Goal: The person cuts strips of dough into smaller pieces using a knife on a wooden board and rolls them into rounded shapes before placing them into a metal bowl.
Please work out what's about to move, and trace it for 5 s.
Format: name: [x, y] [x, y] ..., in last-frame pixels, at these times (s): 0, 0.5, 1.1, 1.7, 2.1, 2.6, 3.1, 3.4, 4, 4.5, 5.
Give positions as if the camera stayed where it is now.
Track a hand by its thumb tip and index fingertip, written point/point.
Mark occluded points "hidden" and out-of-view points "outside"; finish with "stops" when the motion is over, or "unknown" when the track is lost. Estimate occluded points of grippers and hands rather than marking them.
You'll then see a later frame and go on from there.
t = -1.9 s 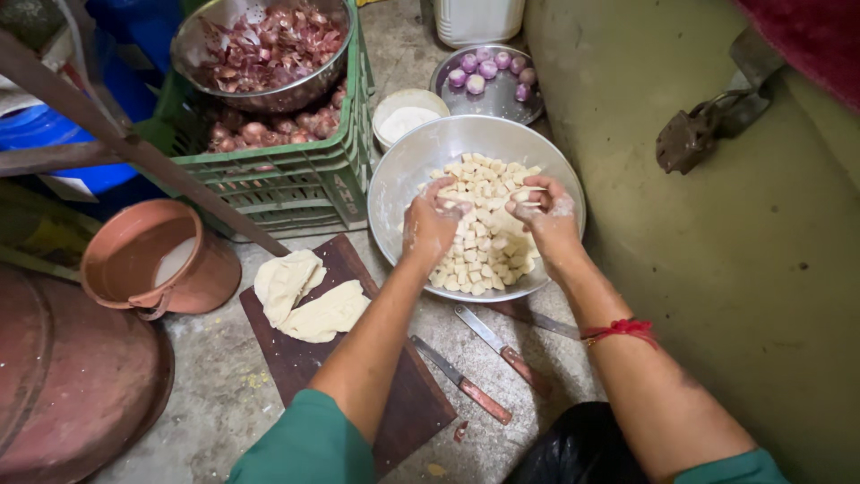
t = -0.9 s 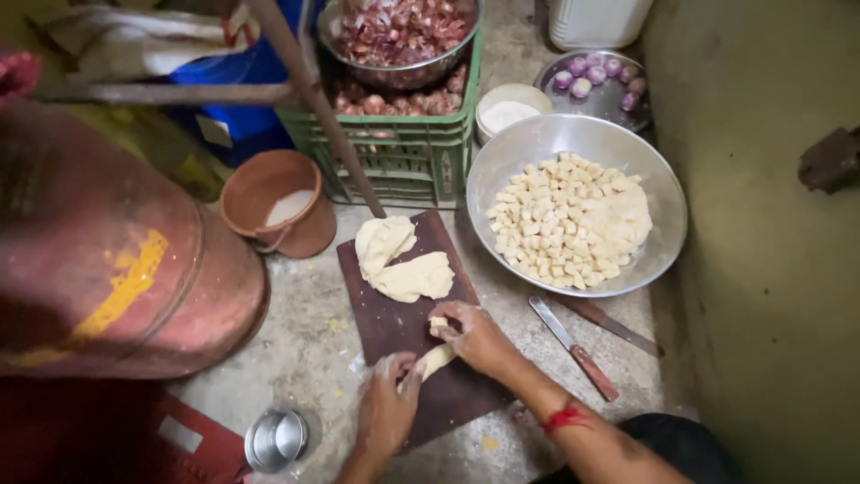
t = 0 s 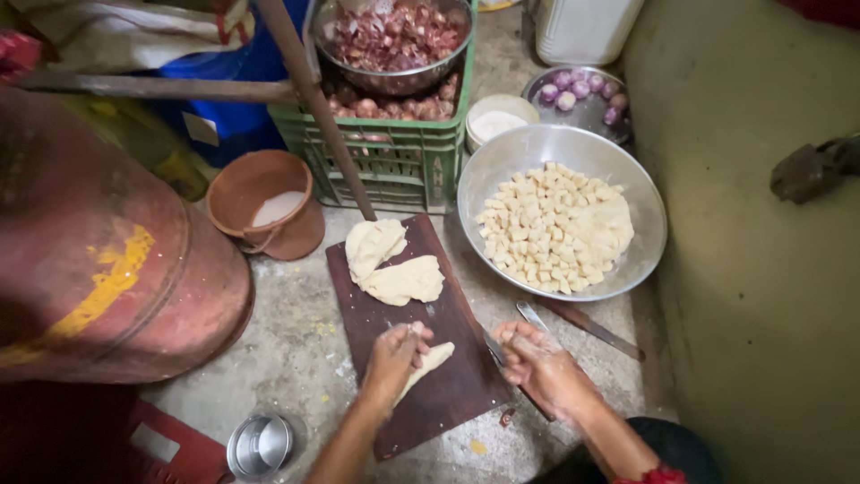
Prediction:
dough strip: [427, 362] [427, 362] [426, 395] outside outside outside hidden outside outside outside outside
knife with orange-red handle: [499, 354] [517, 369] stops
left hand: [418, 329]/[430, 337] [407, 272]/[390, 279] [434, 421]/[415, 369] [541, 448]/[523, 453] outside/[515, 471] outside/[521, 460] outside outside/[581, 453] outside/[581, 450] outside/[484, 425] outside/[437, 427]
right hand: [509, 335]/[500, 339] [571, 244]/[589, 222] [454, 375]/[441, 359] [542, 393]/[554, 455] outside outside [584, 374]/[590, 235] outside/[604, 429] outside outside outside

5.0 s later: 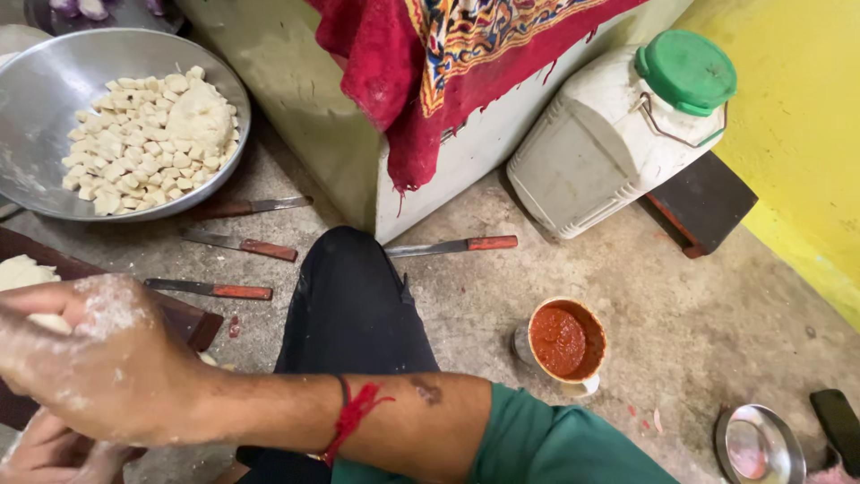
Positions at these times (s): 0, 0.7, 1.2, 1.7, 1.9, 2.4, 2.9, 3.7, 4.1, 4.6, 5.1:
dough strip: [51, 325] [95, 444] [84, 388] [45, 455] [54, 351] [67, 375] [78, 390] [73, 399] [68, 408] [62, 419] [136, 426]
knife with orange-red handle: [210, 289] [210, 289] [210, 289] [210, 289] [210, 289] [210, 289] [224, 281] [190, 330] [203, 335] [196, 343] [188, 347]
left hand: [48, 417]/[14, 391] [118, 427]/[84, 408] [114, 385]/[99, 408] [82, 353]/[19, 349] [12, 330]/outside [87, 381]/[14, 375] [75, 399]/[79, 406] [136, 324]/[129, 322] [126, 330]/[121, 333] [114, 343]/[105, 342] [110, 348]/[102, 349]
right hand: [14, 378]/[8, 364] outside [78, 256]/[85, 290] [88, 354]/[69, 328] [27, 323]/[20, 269] [106, 363]/[85, 307] [242, 292]/[255, 280] [228, 349]/[226, 327] [253, 359]/[237, 322] [253, 370]/[235, 327] [251, 367]/[234, 336]

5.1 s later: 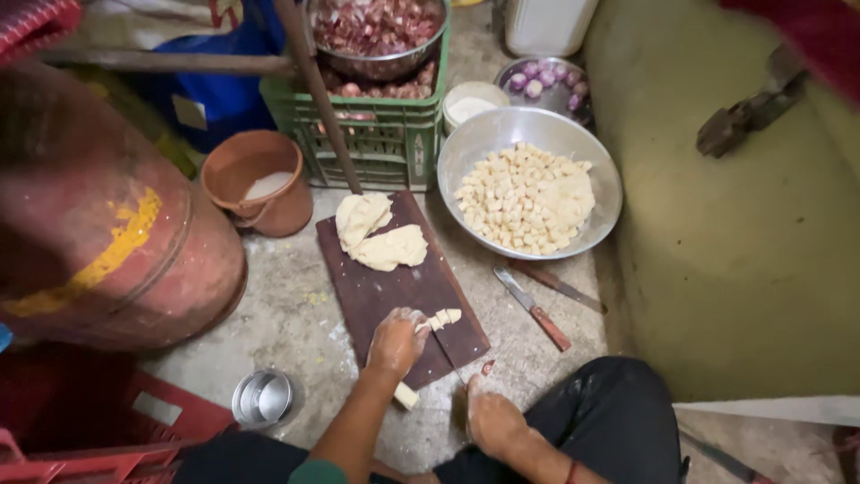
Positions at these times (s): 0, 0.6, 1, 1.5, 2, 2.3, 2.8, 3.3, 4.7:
dough strip: [402, 391] [397, 382] [396, 382] [399, 380] [397, 378] [402, 381] [392, 321] [419, 349] [393, 364]
knife with orange-red handle: [447, 355] [443, 358] [435, 364] [433, 364] [425, 364] [423, 367] [449, 337] [462, 296] [452, 284]
left hand: [427, 325]/[422, 321] [417, 340]/[412, 325] [410, 335]/[406, 330] [402, 343]/[397, 333] [394, 350]/[386, 337] [391, 342]/[384, 338] [359, 301]/[359, 298] [415, 346]/[394, 327] [387, 290]/[389, 277]
right hand: [477, 412]/[481, 376] [472, 411]/[474, 376] [465, 420]/[469, 382] [465, 420]/[467, 381] [454, 411]/[456, 374] [460, 409]/[456, 373] [462, 370]/[470, 356] [461, 332]/[472, 298] [442, 295]/[445, 292]

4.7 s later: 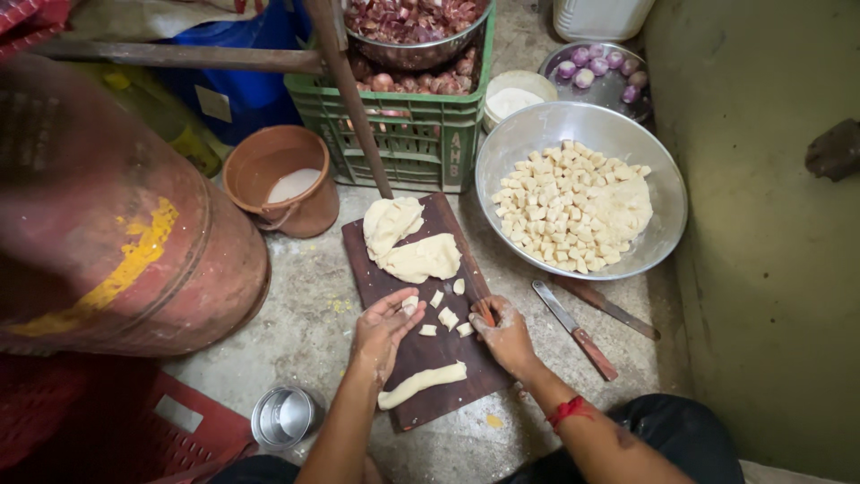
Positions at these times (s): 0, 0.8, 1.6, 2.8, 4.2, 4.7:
knife with orange-red handle: [482, 307] [485, 310] [488, 316] [547, 383] stops
small rounded dough piece: [410, 305] [398, 317] [408, 322] [462, 412] [453, 435] [412, 408]
left hand: [410, 309]/[412, 293] [399, 312]/[390, 314] [395, 314]/[387, 309] [472, 422]/[454, 383] [459, 443]/[475, 444] [410, 377]/[425, 350]
right hand: [471, 317]/[474, 313] [473, 311]/[481, 309] [479, 318]/[486, 315] [483, 426]/[477, 423] [484, 439]/[490, 433] [497, 358]/[494, 352]

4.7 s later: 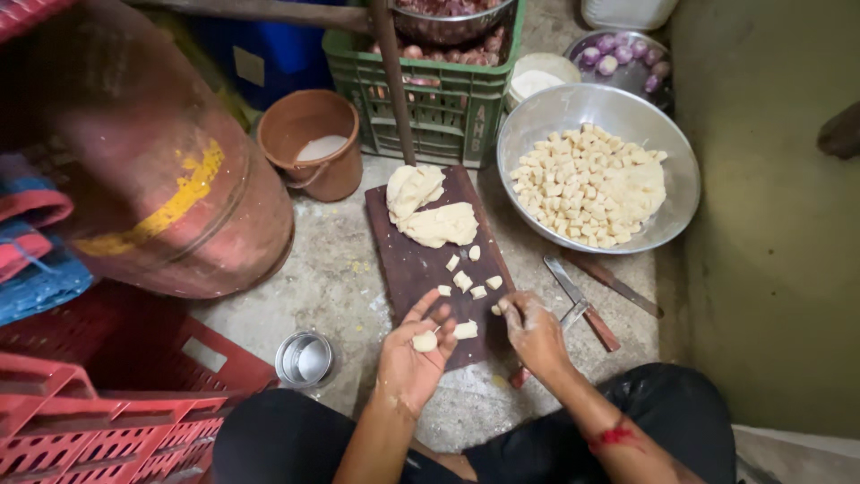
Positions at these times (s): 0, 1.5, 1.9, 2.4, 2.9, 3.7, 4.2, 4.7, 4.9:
dough strip: [461, 331] [461, 331] [461, 331] [461, 331] [461, 331] [476, 263] [455, 248] [459, 221] [462, 189]
handful of cut dough pieces: [464, 280] [464, 280] [464, 280] [462, 265] [558, 150] hidden hidden hidden hidden
small rounded dough piece: [425, 342] [471, 332] [445, 286] hidden hidden hidden hidden hidden hidden
left hand: [424, 313]/[438, 292] [414, 277]/[486, 245] [444, 281]/[432, 269] [462, 281]/[456, 253] [517, 180]/[502, 162] [459, 322]/[453, 304] [456, 301]/[447, 274] [445, 280]/[416, 256] [434, 242]/[396, 219]
right hand: [504, 302]/[502, 299] [480, 335]/[471, 297] [571, 219]/[557, 217] [471, 288]/[471, 249] [580, 195]/[589, 176] [450, 232]/[450, 233] [445, 268]/[457, 244] [464, 268]/[490, 244] [446, 222]/[476, 191]

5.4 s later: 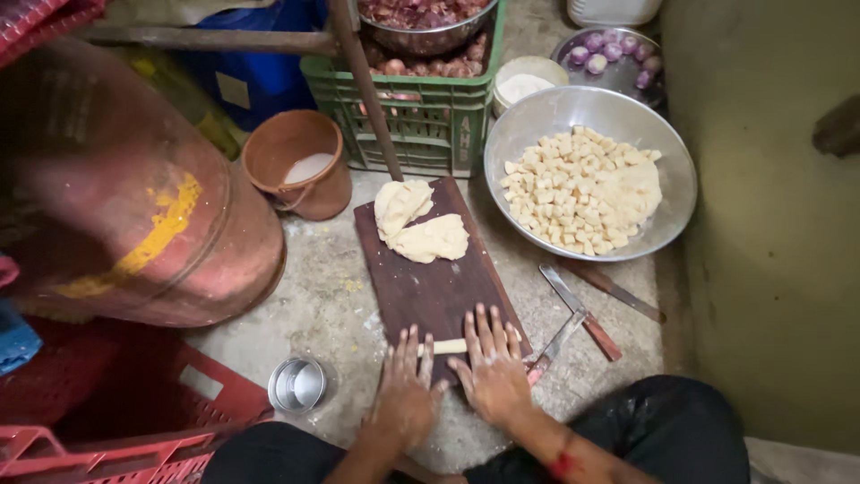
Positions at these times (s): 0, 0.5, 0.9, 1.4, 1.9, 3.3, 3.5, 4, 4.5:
dough strip: [450, 347] [436, 303] [455, 295] [455, 307] [424, 320] [421, 330] [417, 331] [416, 331] [407, 339]
knife with orange-red handle: [552, 350] [552, 350] [552, 350] [574, 315] [516, 327] [511, 338] [502, 346] [500, 360] [489, 367]
left hand: [443, 383]/[425, 336] [440, 303]/[401, 277] [432, 301]/[410, 272] [440, 331]/[432, 305] [488, 296]/[485, 293] [478, 334]/[474, 323] [475, 331]/[474, 322] [475, 329]/[471, 323] [464, 340]/[460, 331]
right hand: [453, 361]/[472, 316] [439, 278]/[465, 239] [520, 285]/[531, 283] [550, 341]/[558, 344] [518, 363]/[529, 354] [511, 375]/[524, 371] [507, 393]/[518, 377] [509, 412]/[518, 380] [503, 410]/[514, 383]

